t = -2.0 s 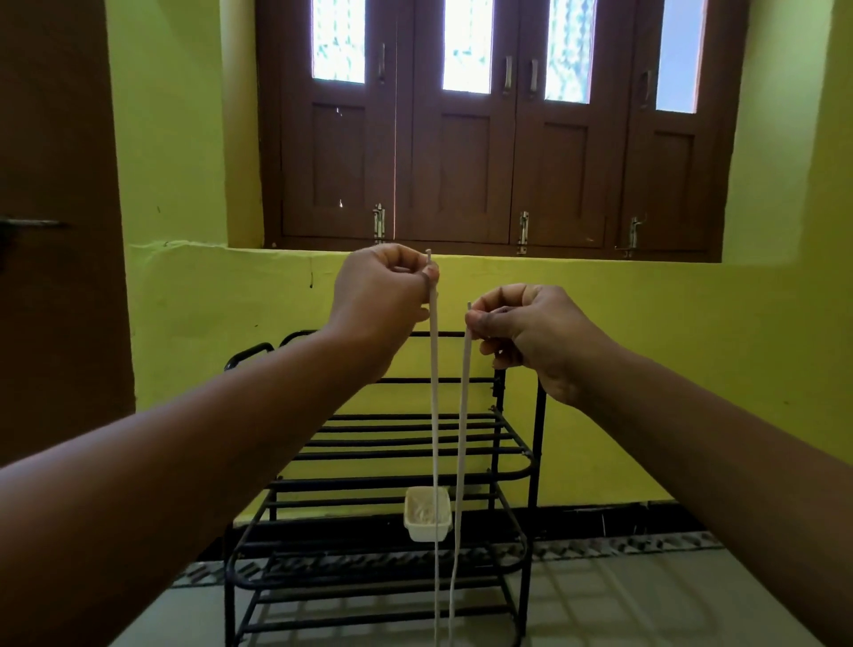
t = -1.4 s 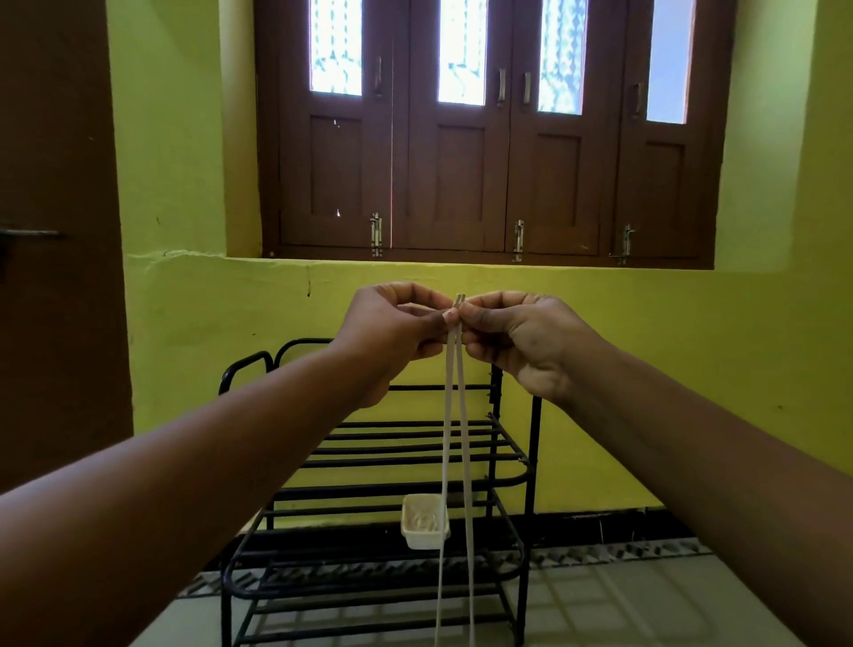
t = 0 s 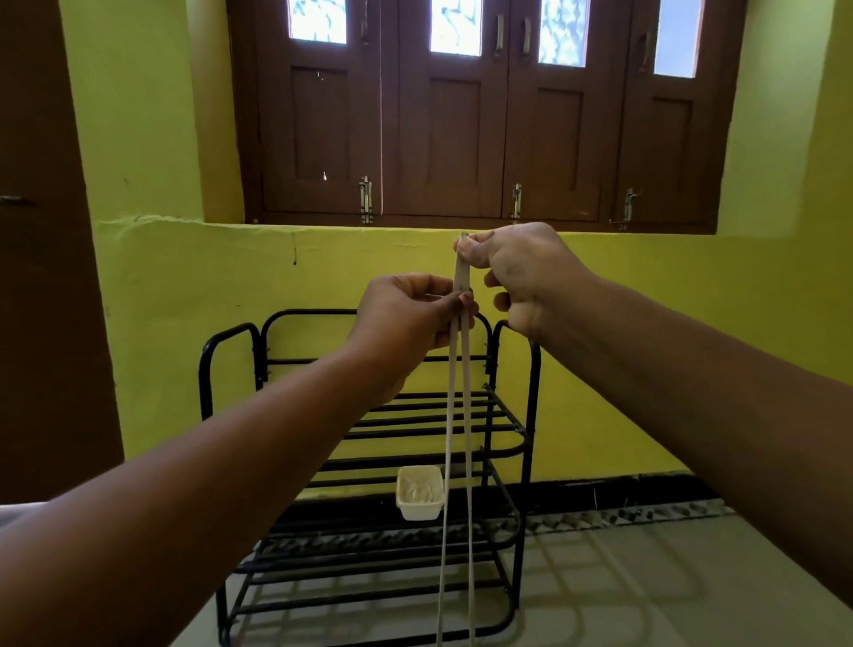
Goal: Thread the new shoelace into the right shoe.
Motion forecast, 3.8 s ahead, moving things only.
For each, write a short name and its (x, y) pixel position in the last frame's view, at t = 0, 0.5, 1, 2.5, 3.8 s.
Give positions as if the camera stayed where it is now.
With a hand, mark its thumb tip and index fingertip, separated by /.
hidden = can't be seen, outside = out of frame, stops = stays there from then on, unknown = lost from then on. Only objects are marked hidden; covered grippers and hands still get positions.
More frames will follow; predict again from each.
white shoelace: (458, 400) (457, 573) outside outside outside
left hand: (461, 296)/(471, 293) (383, 450)/(384, 448) outside outside outside
right hand: (459, 242)/(460, 245) (491, 402)/(491, 409) outside outside outside

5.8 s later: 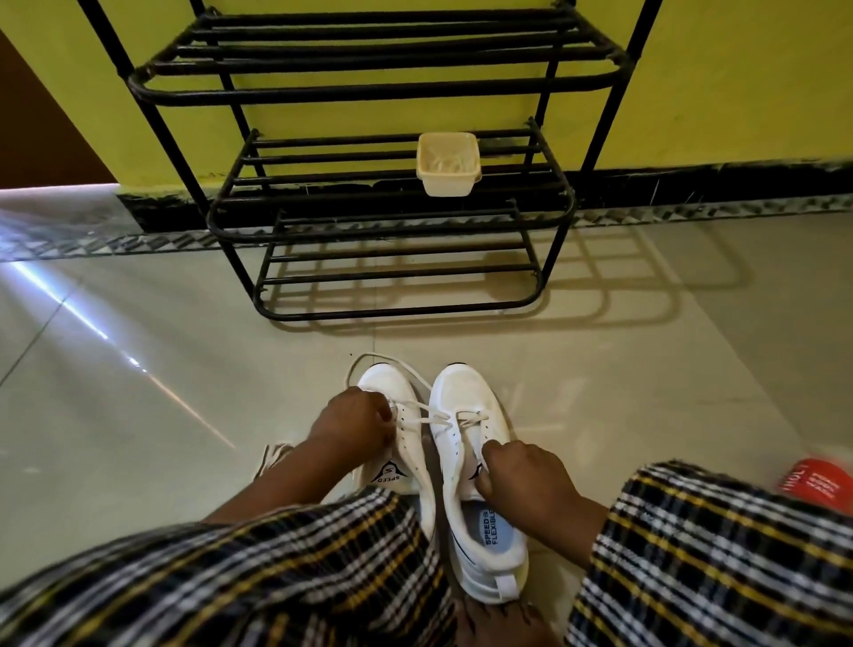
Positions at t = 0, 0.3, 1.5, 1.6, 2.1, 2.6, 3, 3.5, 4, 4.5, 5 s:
white shoelace: (429, 415) (422, 408) (422, 404) (418, 407) (442, 396) (435, 393) (469, 409) (476, 412) (479, 418) (418, 392) (415, 396)
white right sneaker: (475, 478) (476, 479) (480, 480) (480, 480) (480, 480) (480, 480) (480, 480) (486, 478) (487, 473) (491, 471) (495, 470)
left hand: (389, 418)/(389, 416) (395, 393)/(399, 409) (345, 350)/(349, 342) (324, 360)/(326, 355) (409, 379)/(416, 395) (355, 381)/(357, 381) (468, 398)/(471, 402) (472, 407)/(468, 413) (475, 415)/(473, 419) (480, 425)/(481, 435) (478, 428)/(488, 428)
right hand: (478, 464)/(490, 447) (478, 464)/(487, 456) (490, 350)/(489, 370) (507, 350)/(501, 371) (477, 392)/(474, 407) (505, 390)/(504, 401) (471, 395)/(475, 406) (474, 447)/(499, 445) (503, 454)/(517, 461) (508, 457)/(518, 466) (507, 459)/(525, 466)

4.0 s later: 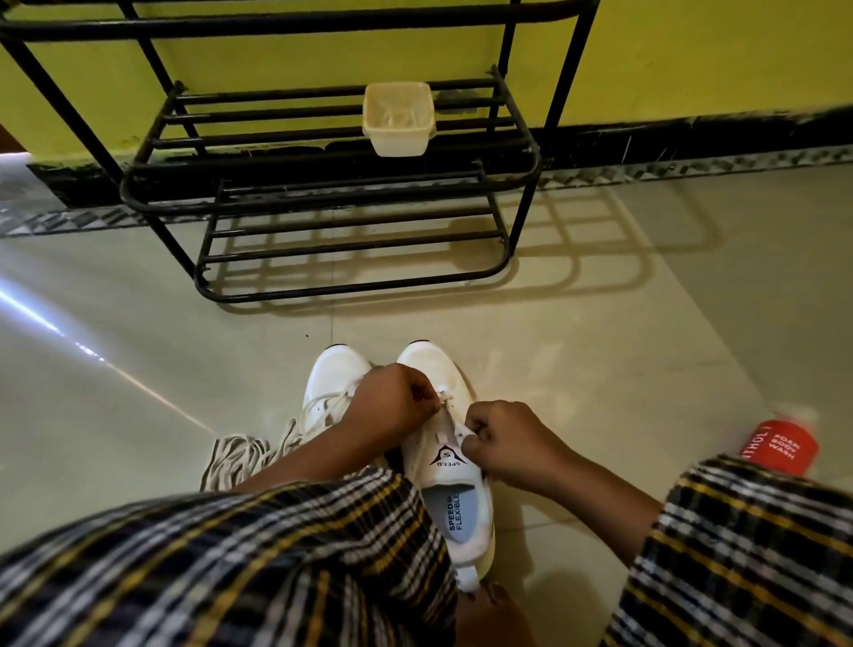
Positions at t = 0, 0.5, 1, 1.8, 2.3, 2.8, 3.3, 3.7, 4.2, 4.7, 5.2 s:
white shoelace: (441, 399) (375, 375) (372, 379) (378, 381) (376, 384) (433, 401) (422, 398) (457, 386) (450, 390) (446, 394) (459, 378)
left hand: (437, 396)/(435, 400) (443, 406)/(444, 416) (441, 409)/(452, 409) (446, 407)/(456, 408) (448, 409)/(430, 391) (444, 419)/(411, 373) (436, 448)/(401, 385) (434, 447)/(399, 373) (434, 458)/(428, 449) stops
right hand: (465, 437)/(480, 444) (471, 439)/(482, 448) (469, 441)/(487, 449) (453, 441)/(467, 461) (449, 443)/(445, 447) (456, 403)/(446, 403) (464, 386)/(453, 383) (486, 275)/(479, 285) (468, 371)/(459, 381) (449, 384)/(446, 345) (464, 359)/(471, 376)

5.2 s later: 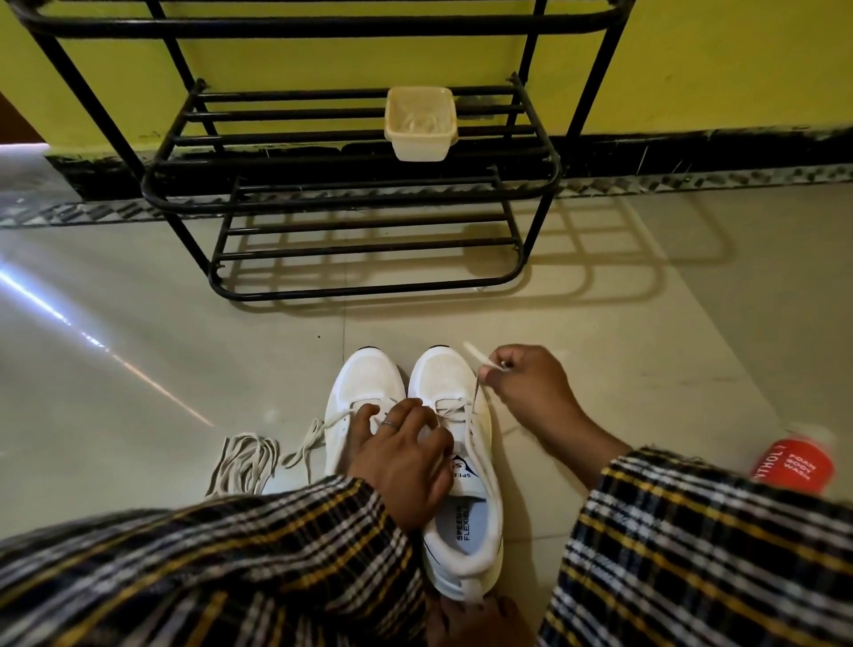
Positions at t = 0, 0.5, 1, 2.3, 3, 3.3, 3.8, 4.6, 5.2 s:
white shoelace: (475, 387) (505, 338) (522, 384) (435, 412) (428, 420) (428, 419) (425, 423) (438, 412) (436, 409)
left hand: (448, 463)/(437, 453) (448, 461)/(440, 453) (447, 430)/(428, 399) (416, 436)/(432, 431) (415, 440)/(428, 433) (420, 440)/(433, 429) (422, 430)/(437, 431) (400, 414)/(402, 426) (399, 377)/(404, 388)
right hand: (480, 368)/(487, 385) (545, 254)/(542, 260) (572, 320)/(572, 282) (450, 416)/(440, 406) (440, 428)/(436, 424) (439, 421)/(432, 412) (427, 409)/(424, 392) (459, 459)/(464, 423) (458, 499)/(461, 458)

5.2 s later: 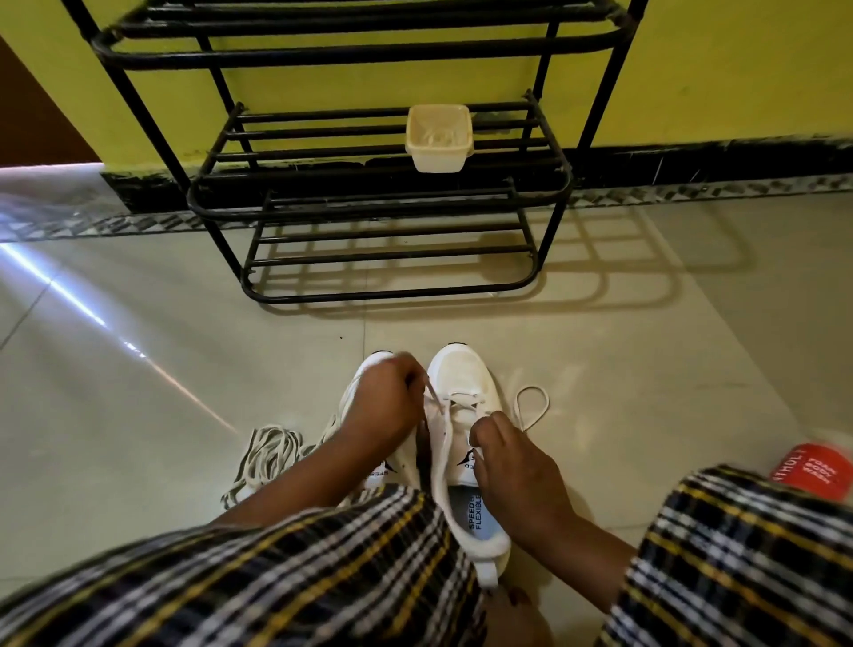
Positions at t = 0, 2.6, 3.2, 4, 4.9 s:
white shoelace: (450, 403) (445, 406) (432, 401) (414, 374) (454, 403)
left hand: (416, 371)/(420, 382) (398, 387)/(427, 361) (406, 342)/(392, 373) (302, 331)/(322, 326) (434, 395)/(448, 401)
right hand: (471, 490)/(474, 449) (471, 449)/(484, 419) (461, 446)/(477, 421) (504, 392)/(495, 406) (462, 404)/(468, 399)

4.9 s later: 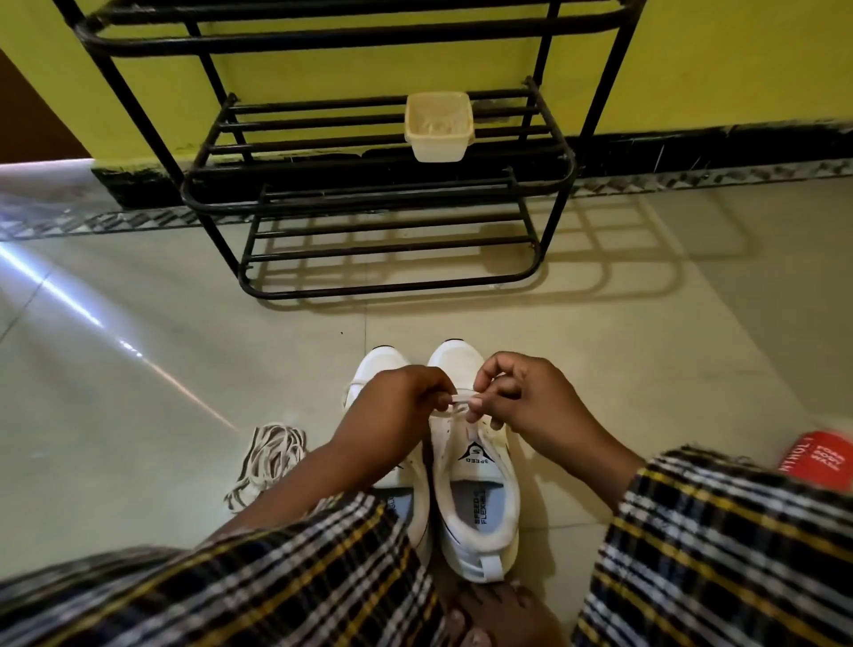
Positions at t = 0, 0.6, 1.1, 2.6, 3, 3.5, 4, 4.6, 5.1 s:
white shoelace: (461, 398) (459, 395) (483, 403) (483, 410) (461, 417) (466, 408) (473, 407) (478, 407) (471, 410)
left hand: (441, 390)/(455, 395) (449, 393)/(452, 395) (483, 398)/(480, 408) (484, 417)/(480, 392) (448, 470)/(400, 400) (465, 479)/(449, 412) (462, 482)/(464, 435) stops
right hand: (470, 398)/(476, 393) (463, 456)/(503, 445) (490, 453)/(505, 451) (477, 447)/(502, 465) (482, 420)/(487, 421) (513, 374)/(513, 383) (518, 326)/(514, 338) (512, 349)/(501, 357) (500, 426)/(486, 407)

